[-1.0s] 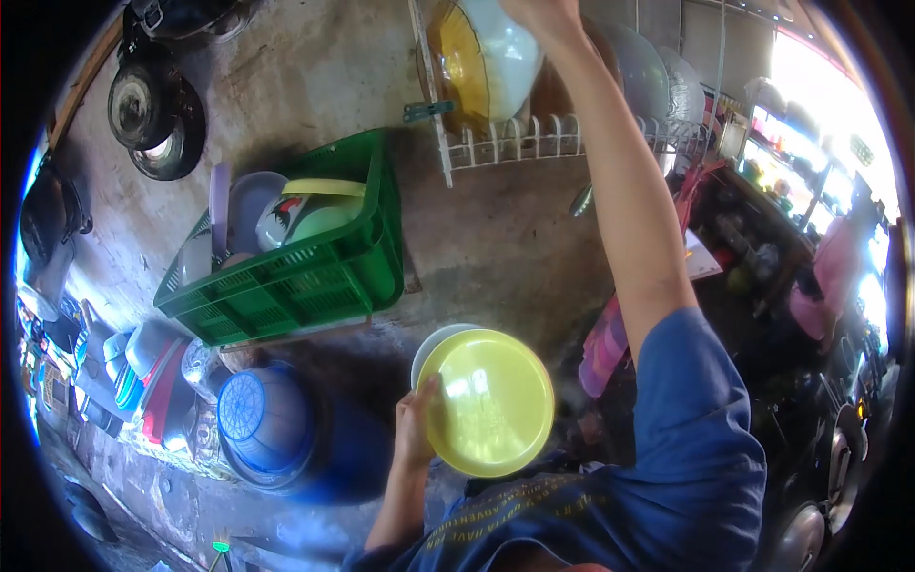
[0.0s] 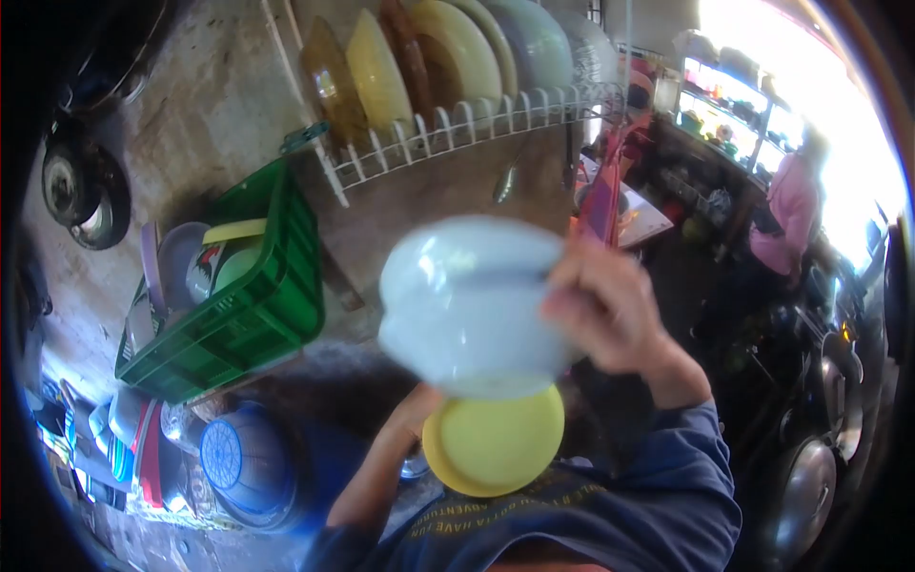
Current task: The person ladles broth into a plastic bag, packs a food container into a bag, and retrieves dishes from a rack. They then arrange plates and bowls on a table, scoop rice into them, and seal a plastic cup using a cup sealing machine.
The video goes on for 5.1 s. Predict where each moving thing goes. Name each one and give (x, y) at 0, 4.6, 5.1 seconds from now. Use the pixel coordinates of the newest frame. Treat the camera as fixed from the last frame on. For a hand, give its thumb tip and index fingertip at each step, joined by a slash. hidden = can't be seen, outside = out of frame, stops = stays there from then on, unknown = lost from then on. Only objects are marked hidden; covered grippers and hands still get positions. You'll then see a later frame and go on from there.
white plate with red flowers: (479, 305) (709, 205) (703, 179)
right hand: (551, 308)/(556, 296) (717, 184)/(714, 182) (706, 162)/(701, 162)

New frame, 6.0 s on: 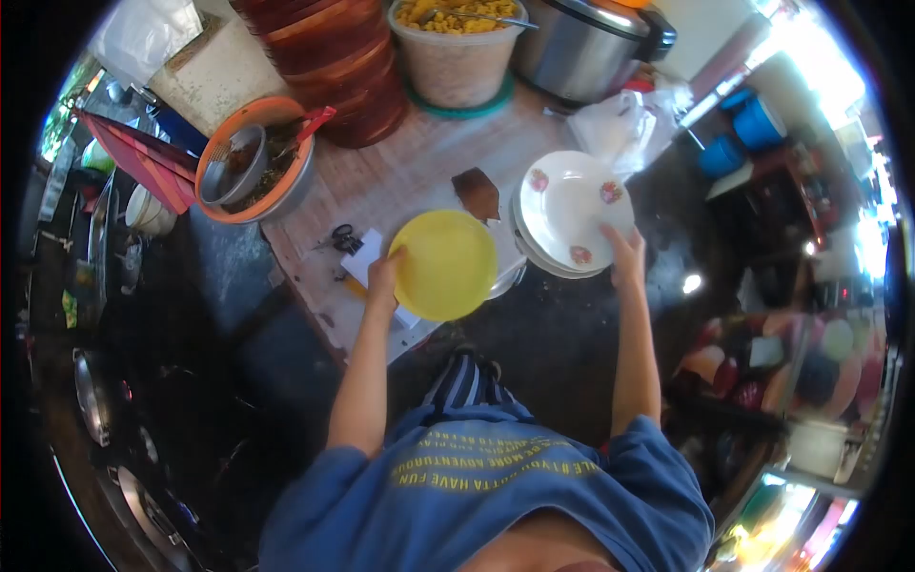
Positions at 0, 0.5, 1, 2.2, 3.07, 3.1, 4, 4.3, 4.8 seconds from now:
yellow plastic plate: (443, 265) (416, 185) (404, 150) (425, 281) (372, 273) (376, 272) (471, 199) (462, 154) (421, 140)
yellow plastic plate: hidden hidden hidden hidden (448, 297) (450, 294) (484, 245) stops
empty white bowl: (506, 265) (427, 220) (361, 185) (385, 175) (385, 175) (385, 175) (385, 175) (385, 173) (346, 184)
white plate with red flowers: (575, 209) (530, 163) (516, 133) stops
white plate with purple pattern: (550, 263) (513, 207) hidden hidden hidden hidden hidden hidden hidden
white plate with purple pattern: (550, 272) (508, 208) hidden hidden hidden hidden hidden hidden hidden
left hand: (404, 249)/(407, 250) (379, 208)/(382, 209) (372, 183)/(374, 188) (397, 301)/(388, 303) (358, 300)/(364, 299) (359, 297)/(367, 292) (378, 299)/(367, 299) (381, 202)/(368, 206) (350, 228)/(337, 225)
right hand: (603, 227)/(607, 217) (553, 173)/(557, 168) (538, 135)/(542, 129) (400, 254)/(389, 255) (382, 242)/(382, 237) (385, 240)/(386, 235) (473, 173)/(469, 169) (478, 128)/(474, 127) (442, 123)/(443, 122)

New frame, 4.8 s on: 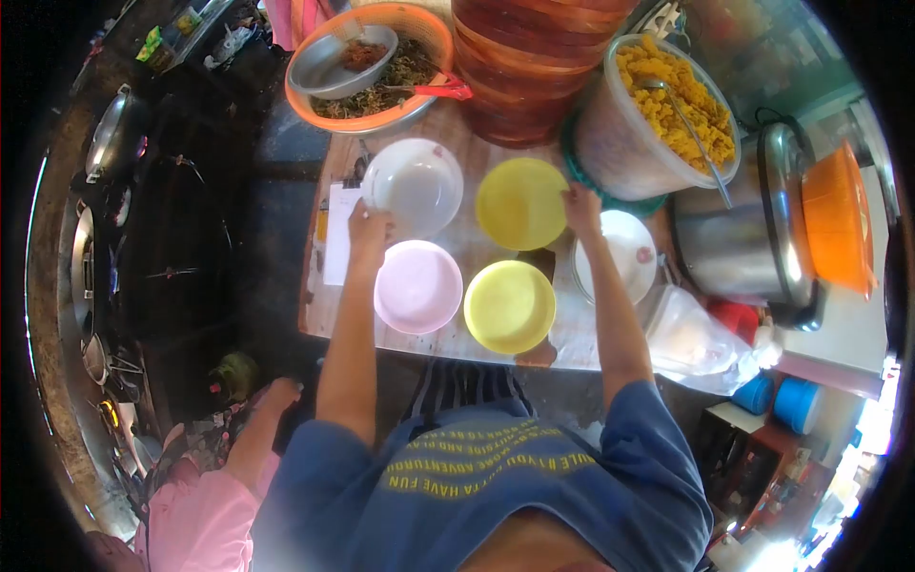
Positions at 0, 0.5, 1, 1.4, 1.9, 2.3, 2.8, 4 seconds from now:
yellow plastic plate: (523, 203) (459, 191) stops
yellow plastic plate: (509, 306) (509, 306) (509, 306) (516, 329) (506, 335) (506, 335) (506, 335) (487, 299)
empty white bowl: (413, 187) (435, 183) (427, 177) stops
white plate with red flowers: (622, 255) (622, 255) (613, 258) (619, 259) (554, 239) (533, 217) (517, 198) (519, 198)
white plate with purple pattern: hidden hidden hidden (613, 262) (613, 262) (613, 262) (613, 262) (587, 345)
left hand: (392, 218)/(385, 201) (415, 208)/(406, 194) (439, 225)/(424, 205) (502, 291)/(518, 279) (474, 270)/(479, 258) (415, 219)/(409, 221) (383, 203)/(378, 209) (454, 273)/(454, 268)
right hand: (564, 191)/(566, 189) (503, 186)/(511, 179) (642, 274)/(661, 258) (651, 272)/(662, 265) (598, 230)/(599, 221) (567, 202)/(568, 193) (550, 182)/(558, 170) (628, 332)/(630, 319)

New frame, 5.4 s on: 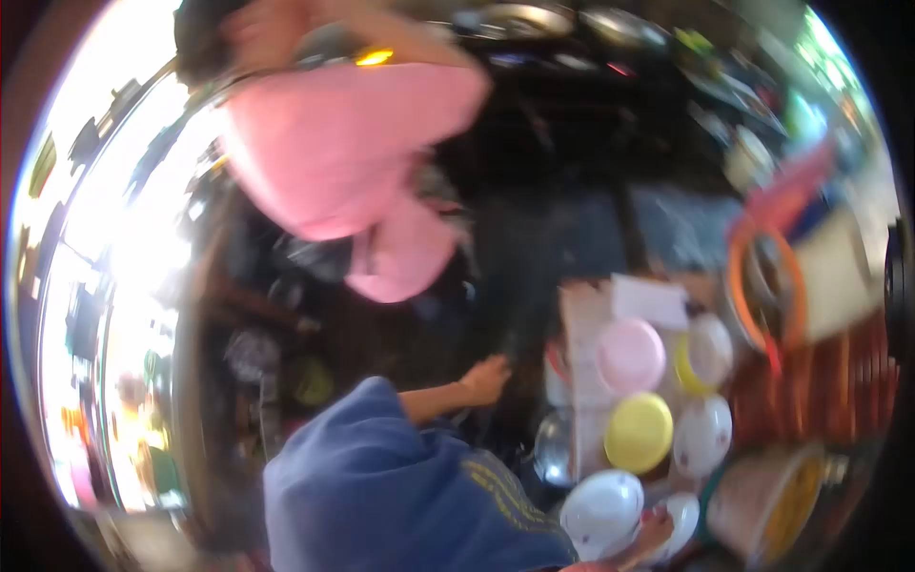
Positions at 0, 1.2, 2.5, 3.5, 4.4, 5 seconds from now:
white bowl of food: hidden (107, 236) (118, 233) (286, 302) (633, 350) (633, 349)
white bowl of food: hidden (118, 204) (144, 189) (364, 358) (644, 425) (645, 427)
left hand: (498, 390)/(506, 378) (109, 249)/(120, 244) (121, 242)/(125, 238) (270, 315)/(289, 303) (610, 352)/(618, 342) (610, 347)/(603, 345)
right hand: (663, 508)/(654, 513) (132, 194)/(137, 199) (153, 177)/(155, 185) (381, 381)/(386, 380) (640, 448)/(649, 443) (644, 461)/(648, 467)

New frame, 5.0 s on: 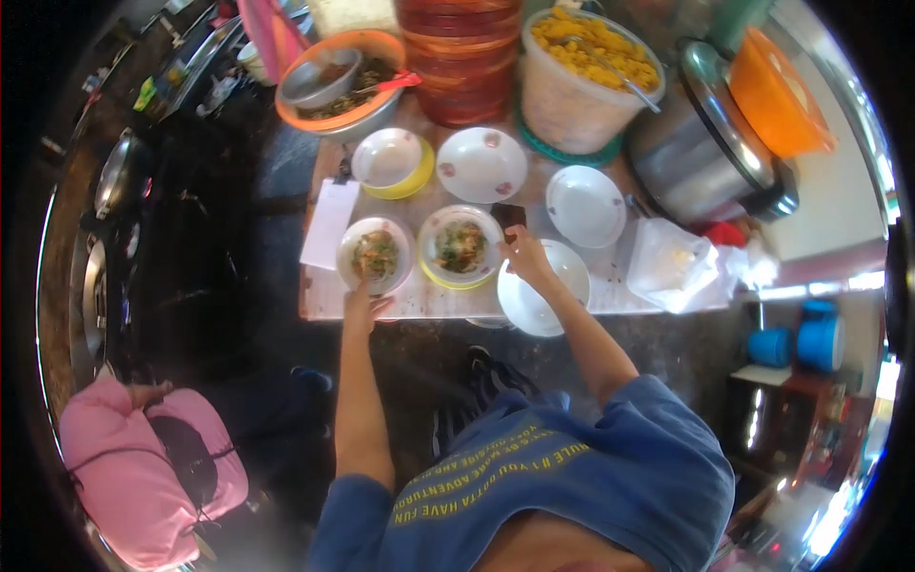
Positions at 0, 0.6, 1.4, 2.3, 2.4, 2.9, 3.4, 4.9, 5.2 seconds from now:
small pale yellow bowl: hidden hidden (799, 96) hidden (793, 22) (791, 32) (790, 31) (801, 54) (801, 47)
white rice paddle: hidden hidden (787, 93) (809, 65) (798, 68) (799, 70) (791, 92) (828, 103) (810, 116)
left hand: (370, 282)/(370, 286) (419, 334)/(418, 336) (796, 114)/(798, 94) unknown
right hand: (498, 246)/(510, 237) (657, 327)/(646, 333) (817, 120)/(816, 114) (830, 91)/(824, 79) (817, 83)/(810, 73) (818, 85)/(813, 80) (809, 105)/(806, 102) (842, 111)/(839, 108) (821, 125)/(818, 126)

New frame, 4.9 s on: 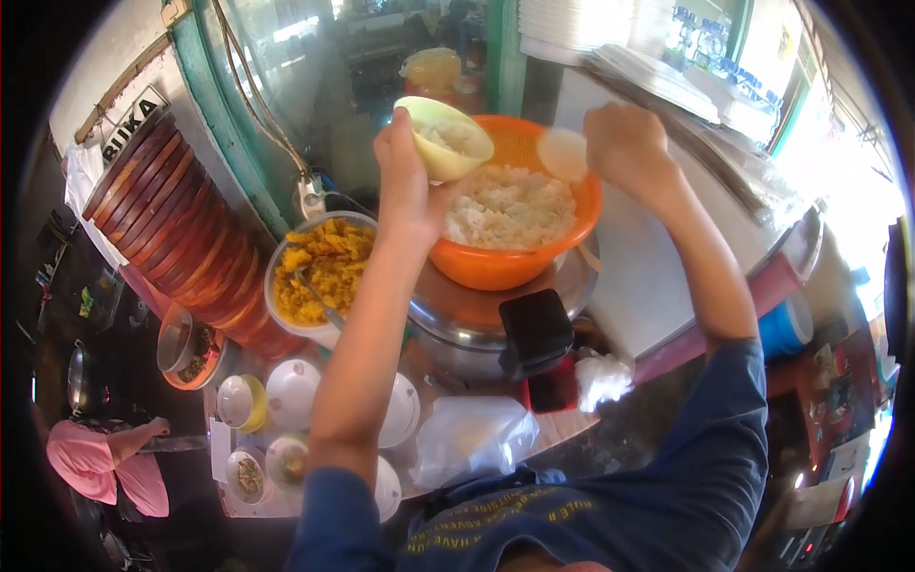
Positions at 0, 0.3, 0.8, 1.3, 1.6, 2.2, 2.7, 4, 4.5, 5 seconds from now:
small pale yellow bowl: (445, 139) (429, 133) (431, 139) (477, 144) (478, 139) (484, 143) (489, 149) (274, 356) (272, 398) (278, 385)
white rice paddle: (563, 153) (553, 195) (528, 165) (484, 126) (516, 56) (523, 104) (495, 137) (527, 119) (516, 115) (521, 124)
left hand: (399, 111)/(415, 117) (387, 117)/(393, 117) (394, 114)/(393, 119) (436, 112)/(473, 115) (422, 111)/(463, 112) (448, 110)/(462, 113) (456, 117)/(468, 117) (248, 373)/(260, 336) (253, 406)/(262, 393) (285, 382)/(258, 376)
right hand: (596, 140)/(593, 136) (576, 194)/(576, 197) (573, 159)/(578, 168) (535, 179)/(519, 128) (572, 105)/(564, 85) (565, 119)/(559, 120) (537, 161)/(542, 162) (571, 145)/(570, 144) (557, 153)/(552, 145) (562, 165)/(559, 150)

